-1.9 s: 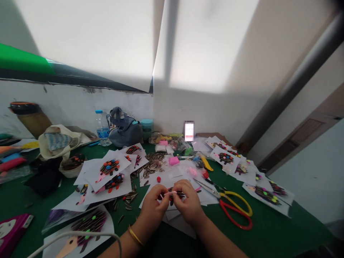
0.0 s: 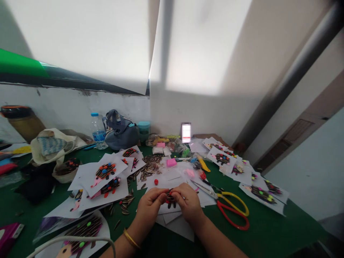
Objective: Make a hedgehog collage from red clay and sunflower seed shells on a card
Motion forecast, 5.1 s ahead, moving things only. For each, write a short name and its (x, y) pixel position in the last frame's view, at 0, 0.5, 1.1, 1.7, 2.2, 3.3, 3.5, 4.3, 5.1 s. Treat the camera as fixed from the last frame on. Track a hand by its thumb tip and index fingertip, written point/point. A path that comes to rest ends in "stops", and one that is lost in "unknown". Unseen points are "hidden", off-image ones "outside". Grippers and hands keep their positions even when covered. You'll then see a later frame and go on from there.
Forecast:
tiny pinch of red clay: (169, 193) (169, 189) (168, 189) (169, 196) (175, 185) (186, 181) (181, 180) (177, 186) (178, 188)
left hand: (167, 194)/(170, 192) (166, 193)/(168, 188) (167, 193)/(168, 190) (167, 193)/(166, 197) (165, 191)/(166, 186) (161, 187)/(164, 193) (163, 188)/(163, 184) (164, 189)/(163, 187) (164, 189)/(163, 187)
right hand: (172, 193)/(170, 196) (175, 190)/(169, 189) (174, 190)/(169, 190) (169, 194)/(173, 198) (177, 187)/(172, 184) (185, 181)/(185, 182) (183, 182)/(180, 181) (180, 188)/(175, 187) (179, 189)/(176, 189)

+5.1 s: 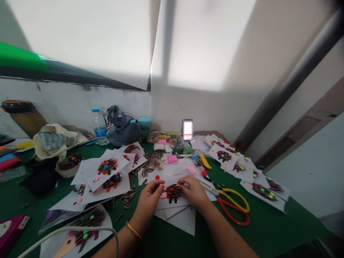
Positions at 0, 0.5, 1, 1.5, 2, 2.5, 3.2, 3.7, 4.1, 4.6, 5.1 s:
left hand: (165, 185)/(164, 182) (165, 185)/(164, 182) (165, 185)/(164, 182) (165, 185)/(164, 182) (166, 185)/(164, 181) (173, 194)/(171, 201) (172, 191)/(171, 200) (159, 180)/(162, 183) stops
right hand: (180, 185)/(177, 185) (180, 186)/(177, 186) (180, 184)/(178, 186) (181, 185)/(177, 190) (181, 185)/(177, 190) (169, 203)/(166, 192) (172, 194)/(168, 194) (190, 185)/(188, 183) (187, 190)/(185, 190) (183, 189)/(181, 189) (181, 189)/(179, 190)

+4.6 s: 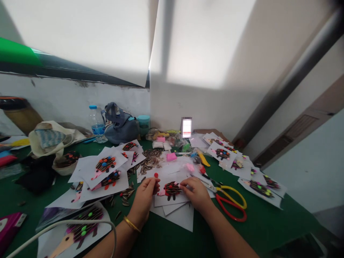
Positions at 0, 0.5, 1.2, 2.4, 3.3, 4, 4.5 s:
left hand: (157, 178)/(159, 181) (157, 177)/(159, 181) (148, 172)/(150, 170) (158, 182)/(161, 180) (171, 189)/(171, 196) (173, 190)/(171, 198) (174, 192)/(172, 199)
right hand: (181, 186)/(180, 187) (179, 186)/(178, 187) (179, 186)/(176, 185) (187, 183)/(182, 177) (168, 197)/(165, 193) (169, 200)/(166, 194) (171, 196)/(168, 193)

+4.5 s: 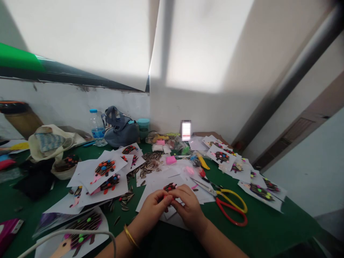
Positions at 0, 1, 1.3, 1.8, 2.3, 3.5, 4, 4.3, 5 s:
left hand: (173, 196)/(172, 204) (174, 197)/(171, 201) (175, 198)/(169, 201) (173, 194)/(173, 201) (174, 194)/(173, 199) (173, 195)/(169, 192) (158, 183)/(159, 181) (149, 184)/(154, 180) (157, 192)/(163, 188)
right hand: (171, 200)/(168, 197) (172, 201)/(167, 198) (173, 200)/(169, 202) (171, 202)/(167, 194) (174, 198)/(169, 194) (173, 200)/(169, 199) (181, 186)/(181, 187) (183, 183)/(180, 179) (182, 183)/(184, 183)

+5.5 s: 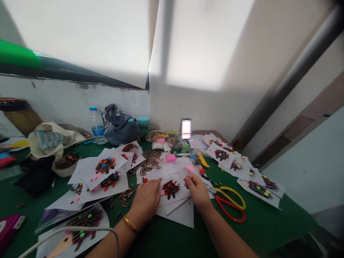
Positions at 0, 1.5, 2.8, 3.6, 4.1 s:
left hand: (158, 190)/(162, 179) (163, 190)/(163, 180) (162, 190)/(162, 180) (153, 185)/(157, 176) (152, 185)/(157, 178)
right hand: (185, 177)/(184, 181) (175, 191)/(172, 189) (176, 189)/(173, 187) (188, 179)/(182, 176) (189, 179)/(183, 175)

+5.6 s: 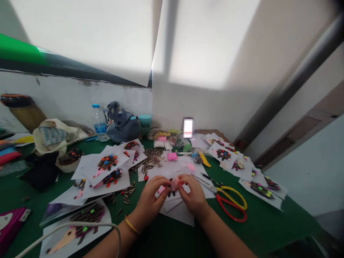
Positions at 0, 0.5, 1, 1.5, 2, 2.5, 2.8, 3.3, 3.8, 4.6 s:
small plastic bag of red clay: (176, 184) (174, 186) (171, 190) (173, 190) (173, 195) (175, 193) (190, 174) (196, 171) stops
left hand: (168, 189)/(172, 185) (171, 190)/(175, 185) (171, 191)/(173, 192) (171, 191)/(173, 190) (170, 193)/(174, 194) (169, 189)/(167, 194) (164, 182)/(163, 188) (157, 176)/(159, 188) (162, 181)/(162, 189) (166, 183)/(167, 185)
right hand: (179, 185)/(177, 185) (177, 189)/(173, 190) (175, 192)/(171, 191) (175, 193)/(171, 192) (176, 194)/(173, 199) (177, 193)/(175, 198) (190, 177)/(189, 174) (198, 173)/(195, 165) (178, 189)/(173, 180) (179, 189)/(172, 182)

